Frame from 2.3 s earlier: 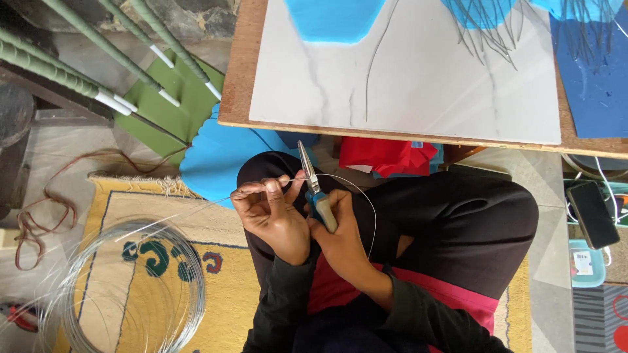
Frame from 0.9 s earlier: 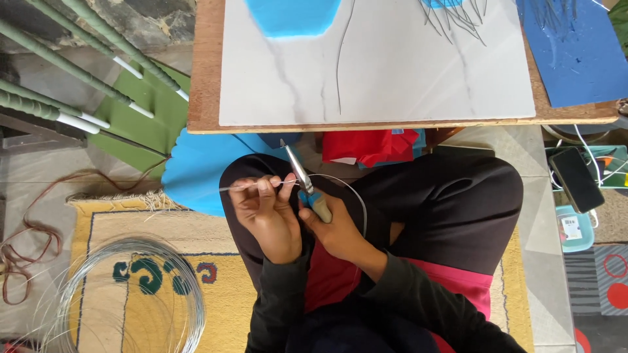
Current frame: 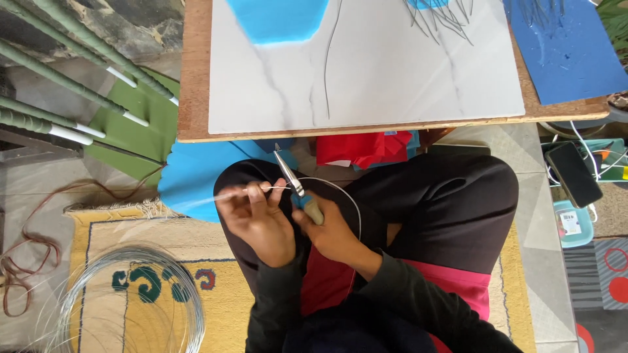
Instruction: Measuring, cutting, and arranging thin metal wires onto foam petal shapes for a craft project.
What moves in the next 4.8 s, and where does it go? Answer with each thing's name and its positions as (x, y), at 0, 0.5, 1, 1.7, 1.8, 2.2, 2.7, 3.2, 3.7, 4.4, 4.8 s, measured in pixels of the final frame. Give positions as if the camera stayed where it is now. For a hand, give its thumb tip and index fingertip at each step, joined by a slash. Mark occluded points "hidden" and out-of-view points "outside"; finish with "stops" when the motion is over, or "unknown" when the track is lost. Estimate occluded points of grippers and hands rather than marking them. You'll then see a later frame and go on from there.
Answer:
blue-handled needle-nose pliers: (299, 192) (313, 189) (309, 202) (294, 216) (293, 225) (402, 50) (384, 49) stops
long silver wire strands: (270, 187) (261, 187) (291, 184) (298, 190) (295, 189) (280, 186) (276, 180) (273, 183) (267, 185) (266, 194) (266, 192)
short thin wire piece: (327, 59) (327, 59) (327, 59) (327, 59) (327, 59) (327, 59) (327, 59) (327, 59) (350, 34) (359, 64) (355, 78)
left hand: (253, 185)/(240, 191) (251, 181)/(237, 188) (309, 233)/(310, 188) (282, 253)/(303, 194) (286, 226)/(293, 188) (283, 183)/(275, 190) (285, 182)/(277, 180) (280, 184)/(271, 181) (276, 186)/(267, 184) (273, 194)/(262, 193) (276, 193)/(265, 192)
right hand: (291, 212)/(296, 217) (303, 207)/(309, 220) (310, 225)/(308, 236) (306, 255)/(312, 253) (307, 265)/(309, 261) (403, 75)/(418, 77) (387, 77)/(403, 65) (322, 46)/(351, 44) (356, 56)/(350, 47) (380, 80)/(377, 65) (375, 94)/(364, 84)

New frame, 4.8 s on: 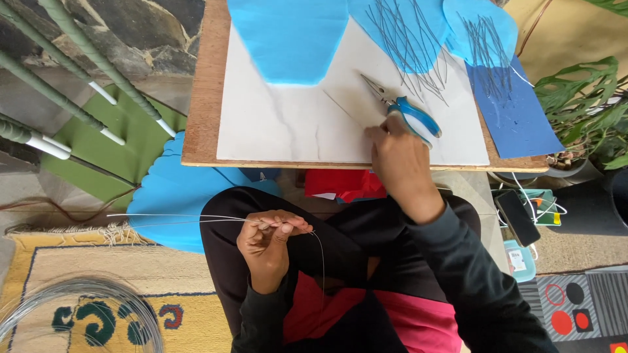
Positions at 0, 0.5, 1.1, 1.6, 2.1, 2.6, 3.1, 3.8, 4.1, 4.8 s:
long silver wire strands: (280, 224) (291, 219) (298, 210) (351, 203) (361, 201) (362, 201) (362, 201) (368, 204) (361, 207) (354, 181)
short thin wire piece: (363, 126) (373, 160) (426, 81) hidden hidden hidden hidden hidden hidden hidden
short thin wire piece: hidden hidden hidden hidden hidden (339, 145) (340, 148) (370, 154) (442, 66) hidden
left hand: (289, 225)/(279, 223) (299, 220)/(288, 217) (310, 213)/(304, 208) (359, 209)/(355, 201) (368, 211)/(367, 204) (370, 216)/(367, 202) (369, 216)/(366, 202) (371, 219)/(372, 205) (367, 218)/(368, 204) (359, 189)/(358, 177)
right hand: (381, 142)/(371, 132) (400, 180)/(385, 157) (422, 63)/(431, 43) (375, 166)/(364, 158) (348, 165)/(348, 170) (353, 157)/(357, 155) (356, 169)/(357, 166) (374, 141)/(374, 143) (463, 36)/(457, 43) (399, 136)/(395, 135)

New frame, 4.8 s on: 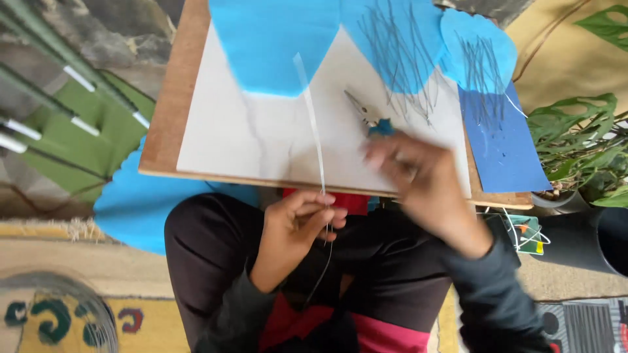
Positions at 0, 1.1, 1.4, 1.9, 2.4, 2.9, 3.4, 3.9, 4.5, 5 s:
long silver wire strands: (326, 206) (356, 249) (355, 252) (356, 251) (357, 261) (358, 274) (357, 272) (362, 261) (359, 229) (355, 111)
left hand: (330, 215)/(330, 202) (344, 244)/(348, 237) (353, 259)/(353, 251) (352, 259)/(354, 250) (352, 268)/(355, 258) (351, 276)/(355, 273) (348, 274)/(352, 272) (354, 269)/(360, 250) (353, 232)/(354, 228) (360, 78)/(351, 78)
right hand: (375, 164)/(370, 164) (368, 171)/(364, 167) (370, 175)/(368, 171) (387, 163)/(386, 161) (403, 160)/(396, 158) (403, 167)/(397, 165) (395, 172)/(392, 164) (393, 156)/(393, 150) (404, 84)/(407, 78) (347, 197)/(351, 150)

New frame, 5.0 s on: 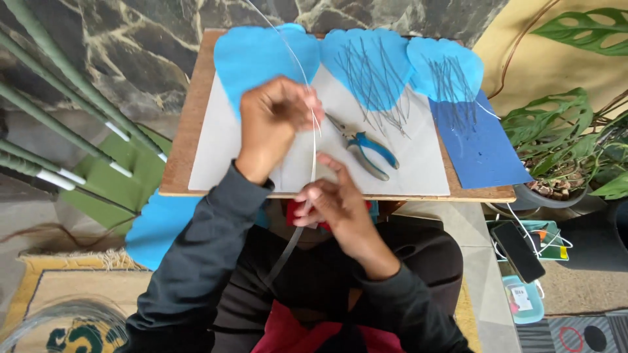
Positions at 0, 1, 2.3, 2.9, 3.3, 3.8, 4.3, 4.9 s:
blue-handled needle-nose pliers: (356, 139) (355, 146) (288, 256) (289, 251) (286, 248) (290, 240) stops
long silver wire strands: (314, 123) (276, 205) (248, 237) (251, 242) (249, 243) (258, 237) stops
left hand: (315, 97)/(308, 98) (270, 199)/(273, 206) (244, 237)/(239, 236) (247, 242)/(243, 241) (248, 242)/(242, 241) (255, 236)/(251, 236) (255, 229)/(254, 234) (254, 228)/(253, 233)
right hand: (313, 191)/(319, 155) (357, 172)/(369, 160) (291, 300)/(290, 284) (284, 294)/(285, 281) (280, 291)/(282, 277) (278, 270)/(287, 245) (281, 253)/(281, 262) (278, 246)/(283, 261)

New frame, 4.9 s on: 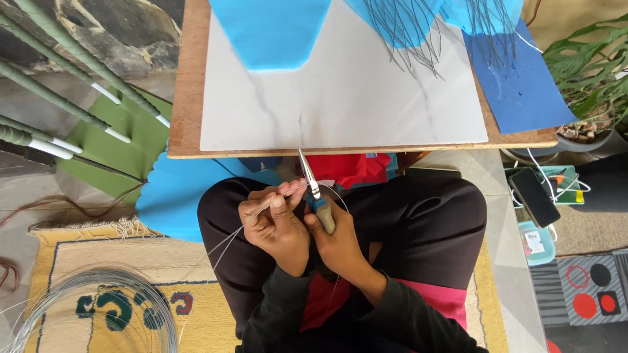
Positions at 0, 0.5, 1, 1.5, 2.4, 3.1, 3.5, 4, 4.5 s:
blue-handled needle-nose pliers: (317, 198) (312, 196) (315, 176) (332, 115) (358, 102) (370, 101) (362, 101) stops
long silver wire strands: (281, 196) (279, 195) (280, 171) (290, 95) (327, 111) (334, 107) (337, 118) (350, 139) (347, 168)
short thin wire piece: hidden hidden hidden hidden hidden (329, 39) (331, 48) (347, 75) (361, 97)
left hand: (274, 191)/(274, 197) (269, 190)/(269, 194) (266, 165)/(268, 169) (287, 86)/(294, 105) (330, 106)/(326, 113) (340, 106)/(337, 111) (341, 116)/(340, 120) (353, 145)/(352, 149) (353, 170)/(358, 163)
right hand: (301, 209)/(307, 224) (304, 207)/(315, 210) (312, 190)/(320, 194) (333, 126)/(326, 141) (374, 134)/(379, 126) (370, 98)/(386, 100) (368, 108)/(386, 102) (357, 92)/(354, 104) (367, 74)/(362, 79)

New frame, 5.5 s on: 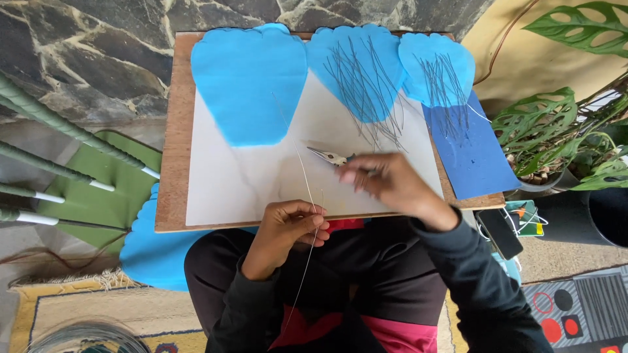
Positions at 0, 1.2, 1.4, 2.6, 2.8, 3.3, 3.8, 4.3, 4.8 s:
long silver wire strands: (316, 216) (278, 176) stops
bunch of cut wires: (364, 90) (364, 90) (364, 90) (364, 90) (351, 90) (351, 92) (354, 91) (355, 91) (355, 97)
left hand: (321, 217)/(324, 212) (283, 180)/(287, 178) stops
right hand: (346, 176)/(338, 173) (386, 71)/(387, 70) (384, 70)/(387, 71) (373, 79)/(373, 78) (367, 83)/(369, 81) (367, 83)/(367, 82) (375, 74)/(375, 73) (380, 67)/(374, 65) (390, 67)/(389, 65)

